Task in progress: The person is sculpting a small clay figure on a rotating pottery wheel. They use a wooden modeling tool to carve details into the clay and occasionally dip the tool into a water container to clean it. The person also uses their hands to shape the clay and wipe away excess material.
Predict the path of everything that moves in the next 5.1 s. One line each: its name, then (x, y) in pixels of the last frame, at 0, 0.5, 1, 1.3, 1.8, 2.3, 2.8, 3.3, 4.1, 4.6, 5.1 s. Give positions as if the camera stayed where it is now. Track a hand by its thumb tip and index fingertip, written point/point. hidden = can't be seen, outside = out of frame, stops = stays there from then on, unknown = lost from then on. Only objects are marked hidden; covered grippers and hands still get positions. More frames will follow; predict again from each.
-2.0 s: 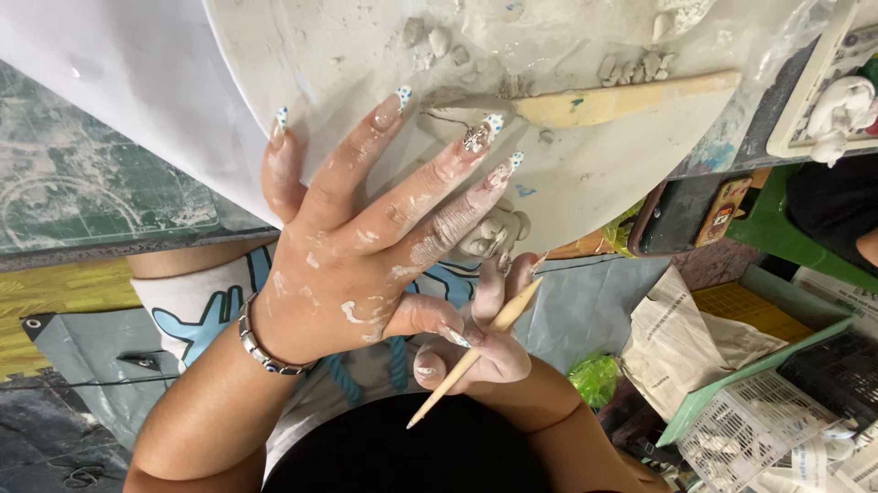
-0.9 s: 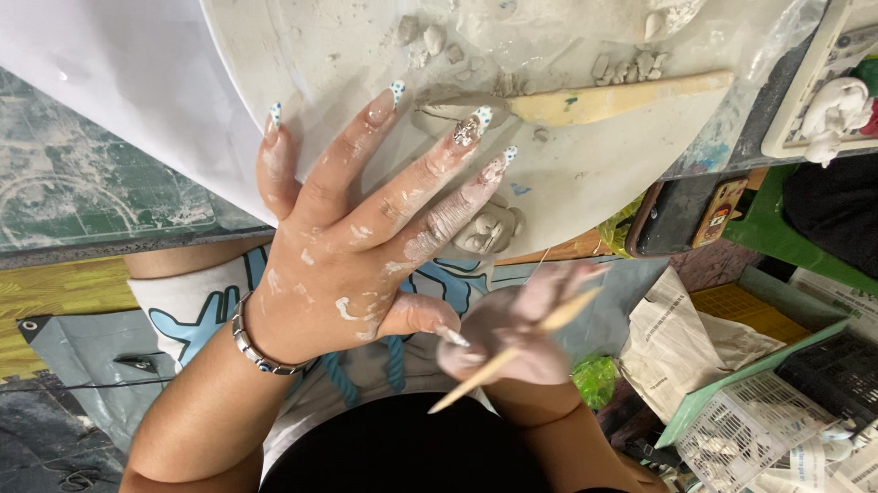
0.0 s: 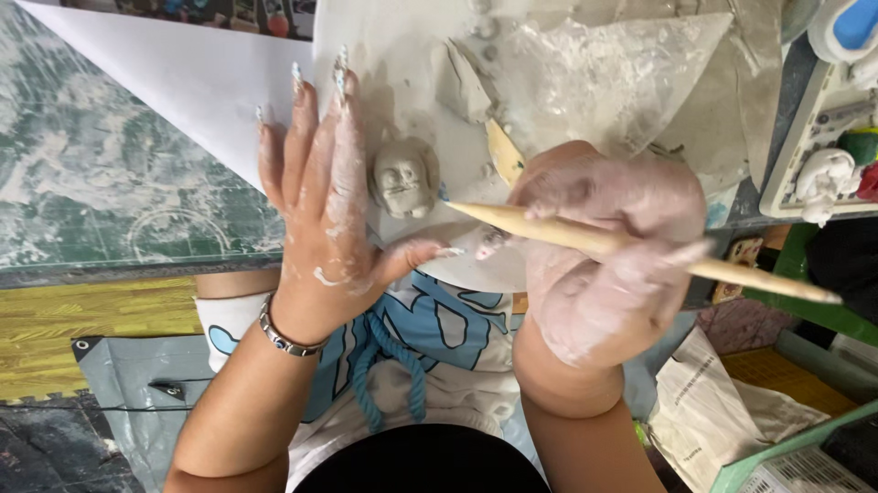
double-pointed wooden modeling tool: (631, 251) (567, 217) (495, 252) (466, 258) (477, 259) (456, 266) (470, 278) (518, 276) (477, 274) (503, 271) (476, 267)
left hand: (451, 247)/(347, 111) (461, 254)/(359, 116) (459, 255)/(356, 121) (461, 255)/(358, 119) (461, 256)/(359, 114) (460, 252)/(359, 114) (462, 256)/(358, 116) (465, 255)/(364, 113) (461, 249)/(379, 116) (461, 250)/(402, 121) (461, 251)/(398, 120)
right hand: (670, 268)/(580, 187) (533, 208)/(525, 170) (454, 260)/(432, 209) (415, 265)/(435, 218) (439, 257)/(449, 203) (402, 271)/(430, 225) (426, 290)/(444, 228) (487, 259)/(489, 218) (438, 274)/(453, 223) (461, 264)/(472, 212) (445, 251)/(457, 228)

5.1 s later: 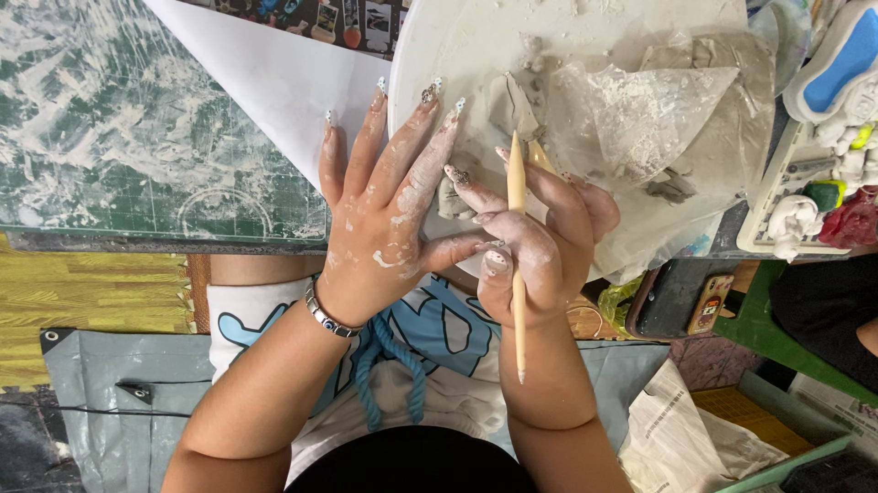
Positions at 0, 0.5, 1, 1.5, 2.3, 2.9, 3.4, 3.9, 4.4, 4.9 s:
double-pointed wooden modeling tool: (519, 256) (515, 255) (517, 256) (540, 254) (531, 252) (535, 248) (543, 243) (536, 227) (531, 237) (550, 240)
left hand: (496, 246)/(451, 124) (497, 242)/(450, 121) (493, 244)/(451, 124) (497, 246)/(453, 124) (495, 236)/(466, 142) (497, 238)/(465, 141) (496, 240)/(463, 132) (497, 235)/(437, 118) stops
right hand: (496, 238)/(499, 222) (497, 251)/(496, 209) (486, 245)/(497, 216) (506, 247)/(513, 206) (495, 253)/(517, 224) (502, 242)/(523, 219) (494, 237)/(533, 214) (487, 223)/(521, 201) (485, 235)/(519, 211) (496, 239)/(519, 209)

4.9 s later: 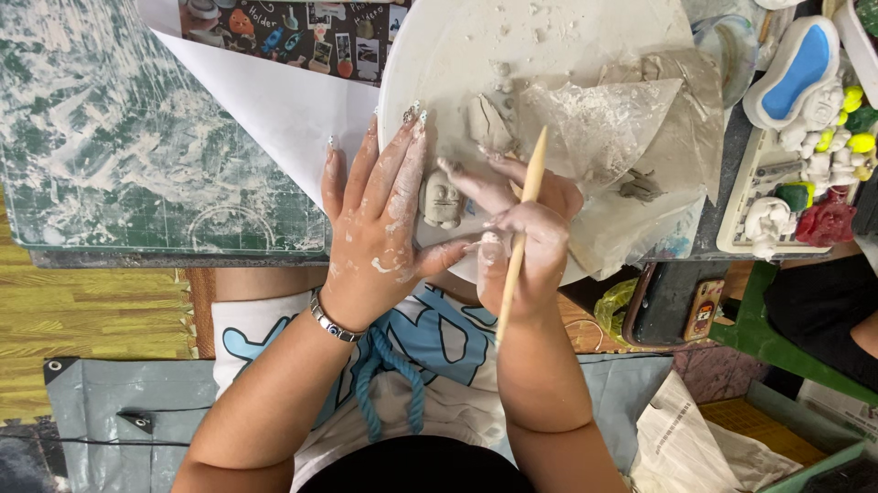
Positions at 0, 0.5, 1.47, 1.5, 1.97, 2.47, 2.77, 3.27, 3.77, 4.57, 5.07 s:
double-pointed wooden modeling tool: (521, 236) (515, 241) (490, 260) (489, 260) (549, 273) (570, 245) (567, 277) hidden hidden (558, 181) (569, 180)
left hand: (478, 248)/(417, 137) (482, 241)/(417, 138) (476, 242)/(424, 138) (475, 242)/(424, 138) (478, 252)/(425, 140) (480, 254)/(429, 146) (476, 297)/(441, 251) (448, 248)/(411, 169) (461, 238)/(420, 132) (467, 242)/(449, 158) (466, 241)/(448, 157)
right hand: (473, 236)/(493, 210) (473, 236)/(494, 212) (447, 251)/(466, 222) (444, 251)/(465, 223) (536, 275)/(528, 247) (573, 254)/(546, 230) (552, 296)/(520, 272) unknown

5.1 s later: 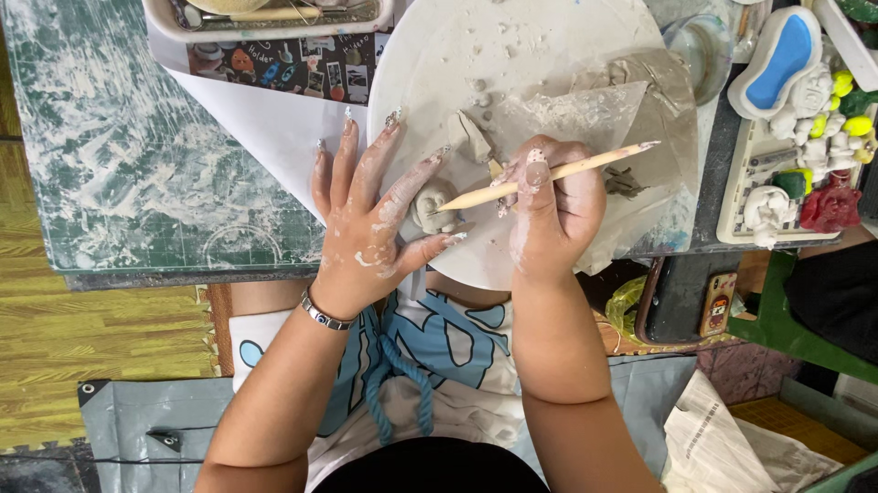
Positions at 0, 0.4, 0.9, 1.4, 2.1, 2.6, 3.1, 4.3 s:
double-pointed wooden modeling tool: (547, 175) (560, 177) (561, 184) (535, 186) (556, 190) (548, 194) (544, 204) (555, 188)
right hand: (535, 171)/(532, 171) (549, 166)/(544, 176) (545, 173)/(544, 180) (516, 184)/(514, 179) (541, 180)/(540, 184) (528, 190)/(529, 190) (524, 204)/(528, 199) (540, 183)/(536, 183)

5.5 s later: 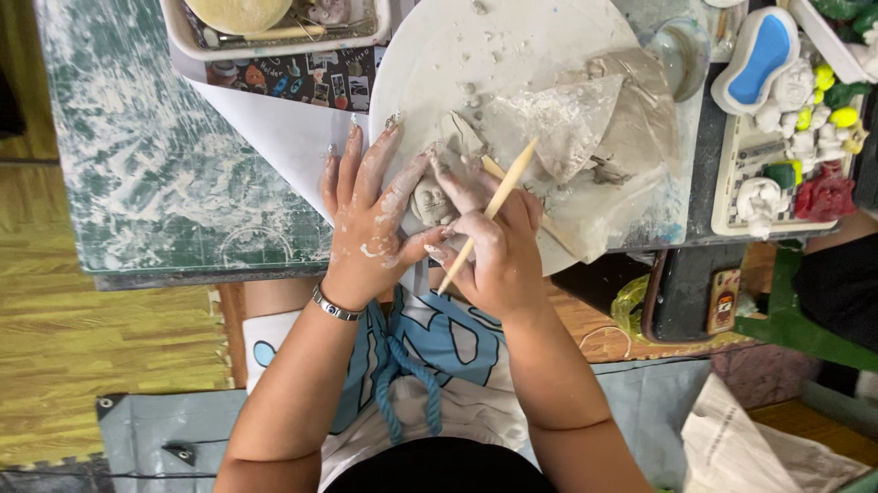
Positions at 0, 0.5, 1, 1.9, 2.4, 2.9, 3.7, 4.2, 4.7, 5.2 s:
double-pointed wooden modeling tool: (488, 214) (486, 204) (516, 197) (531, 179) (522, 169) (474, 147) (433, 158) stops
small gray clay figure: (432, 200) (432, 200) (432, 200) (432, 200) (432, 200) (432, 200) (553, 219) (580, 226) (603, 219) (603, 220)
left hand: (453, 231)/(425, 156) (450, 225)/(416, 147) (445, 224)/(401, 149) (447, 234)/(395, 147) (418, 232)/(382, 154) (395, 222)/(384, 147) (423, 223)/(391, 151) (459, 225)/(409, 154) (492, 244)/(476, 162) (500, 247)/(483, 168)
right hand: (430, 240)/(461, 223) (428, 246)/(452, 217) (465, 241)/(494, 227) (448, 267)/(498, 231) (462, 268)/(493, 215) (413, 237)/(459, 185) (508, 225)/(603, 213) (530, 225)/(631, 222) (554, 216)/(655, 211) (553, 215)/(657, 211)

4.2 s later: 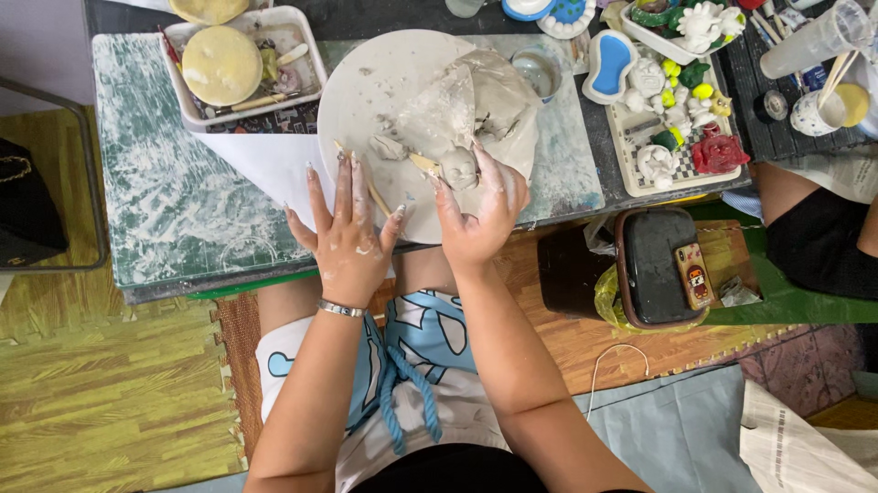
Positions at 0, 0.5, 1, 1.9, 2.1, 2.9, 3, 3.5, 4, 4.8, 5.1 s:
small gray clay figure: (460, 168) (473, 161) (472, 161) (412, 51) (398, 61) (412, 64) stops
left hand: (403, 213)/(354, 165) (432, 224)/(400, 163) (438, 225)/(405, 166) (430, 229)/(396, 167) (423, 229)/(390, 164) (414, 222)/(367, 158) (415, 223)/(360, 160) (406, 213)/(376, 171) (423, 222)/(381, 157) (427, 232)/(374, 159) (426, 234)/(377, 158)
right hand: (432, 179)/(478, 149) (446, 171)/(492, 140) (446, 171)/(493, 140) (409, 79)/(425, 28) (397, 85)/(403, 50) (383, 184)/(380, 149) (392, 190)/(392, 158) (408, 189)/(412, 163) (475, 177)/(483, 173) (389, 162)/(416, 140) (397, 148)/(408, 136)

